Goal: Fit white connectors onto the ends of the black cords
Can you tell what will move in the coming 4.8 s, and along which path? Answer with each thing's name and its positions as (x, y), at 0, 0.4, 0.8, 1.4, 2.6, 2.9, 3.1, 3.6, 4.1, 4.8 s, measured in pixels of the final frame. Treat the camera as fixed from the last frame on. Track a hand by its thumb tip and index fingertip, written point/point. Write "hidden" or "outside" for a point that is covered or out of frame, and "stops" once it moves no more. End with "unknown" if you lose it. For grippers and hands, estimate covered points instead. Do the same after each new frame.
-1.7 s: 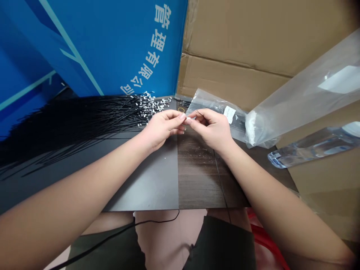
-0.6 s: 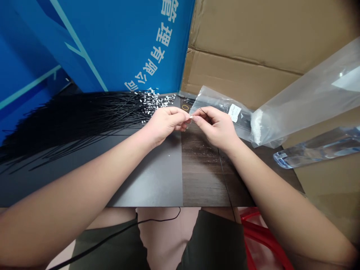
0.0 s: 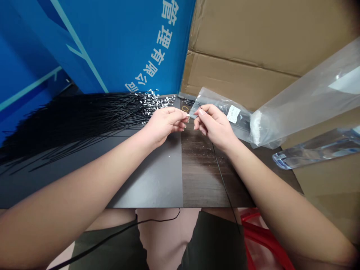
thin black cord: (220, 171) (222, 173) (213, 168) (211, 169) (206, 164) (206, 164) (206, 164) (205, 164) (206, 164) (208, 162)
right hand: (197, 109)/(197, 115) (192, 114)/(190, 120) (187, 117)/(186, 126) (187, 117)/(186, 127) (187, 116)/(186, 125) (186, 115)/(186, 126) (187, 115)/(187, 125) (187, 115)/(188, 123) (186, 113)/(188, 128) (187, 112)/(188, 124)

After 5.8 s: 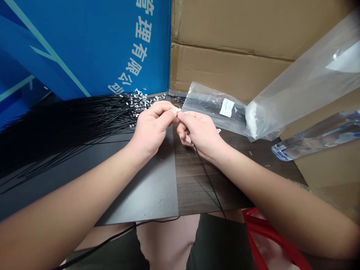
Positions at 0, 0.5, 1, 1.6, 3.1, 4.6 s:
thin black cord: (203, 164) (202, 164) (202, 164) (202, 164) (190, 190) (181, 192)
small white connector: (178, 110) (177, 109) (177, 110) (177, 110) (177, 117) (179, 117)
left hand: (179, 113)/(177, 118) (178, 112)/(176, 117) (176, 111)/(176, 117) (176, 113)/(176, 117) (178, 119)/(176, 124) (178, 122)/(177, 126)
right hand: (175, 112)/(177, 123) (172, 108)/(175, 124) (172, 110)/(174, 124) (172, 112)/(174, 127) (180, 119)/(177, 122) (183, 118)/(181, 121)

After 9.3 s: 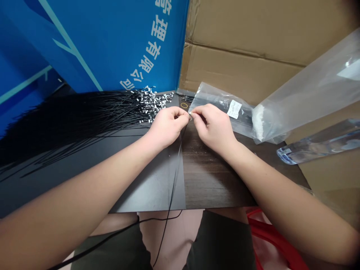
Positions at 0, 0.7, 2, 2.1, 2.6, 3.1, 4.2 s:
left hand: (189, 118)/(187, 124) (192, 118)/(189, 123) (192, 119)/(187, 124) (191, 119)/(186, 124) (192, 117)/(188, 122) (155, 84)/(150, 89) (206, 143)/(199, 148)
right hand: (194, 115)/(191, 119) (195, 115)/(191, 118) (194, 117)/(190, 120) (194, 116)/(190, 120) (195, 115)/(191, 119) (239, 86)/(233, 90) (186, 98)/(185, 97)

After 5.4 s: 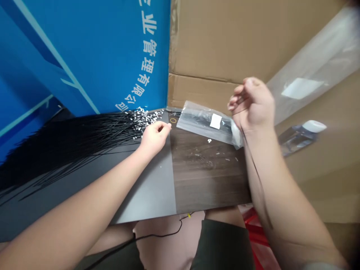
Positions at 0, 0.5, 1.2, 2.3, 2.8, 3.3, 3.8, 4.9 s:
thin black cord: (255, 167) (223, 164) (223, 164) (219, 190) (216, 187) (165, 180) (171, 180) (170, 191)
small white connector: (209, 140) (209, 140) (211, 139) (178, 125) (188, 135) (185, 132) (178, 124) (181, 129)
left hand: (171, 126)/(170, 132) (208, 139)/(206, 140) (210, 136)/(209, 136) (181, 124)/(177, 125) (192, 135)/(189, 137) (190, 131)/(187, 131) (183, 124)/(179, 125) (186, 129)/(182, 130)
right hand: (246, 81)/(244, 85) (228, 94)/(225, 101) (224, 95)/(223, 102) (179, 129)/(182, 130) (184, 124)/(187, 125) (189, 122)/(186, 125) (188, 122)/(190, 124) (181, 130)/(184, 134)

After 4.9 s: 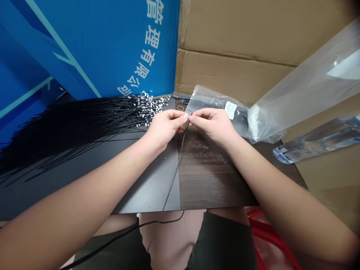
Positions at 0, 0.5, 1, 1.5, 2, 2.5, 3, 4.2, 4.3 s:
thin black cord: (172, 184) (173, 187) (174, 187) (174, 186) (175, 187) (183, 195) (183, 194) hidden hidden
left hand: (193, 116)/(189, 118) (193, 121)/(189, 122) (189, 119)/(188, 122) (192, 119)/(188, 122) (187, 118)/(184, 120) (186, 122)/(183, 123) (186, 121)/(183, 122) stops
right hand: (187, 118)/(191, 123) (190, 122)/(192, 124) (191, 119)/(193, 122) (191, 120)/(193, 122) (187, 125)/(189, 128) (184, 130)/(187, 133) (183, 130)/(187, 132) (183, 126)/(186, 129) (182, 125)/(187, 129)

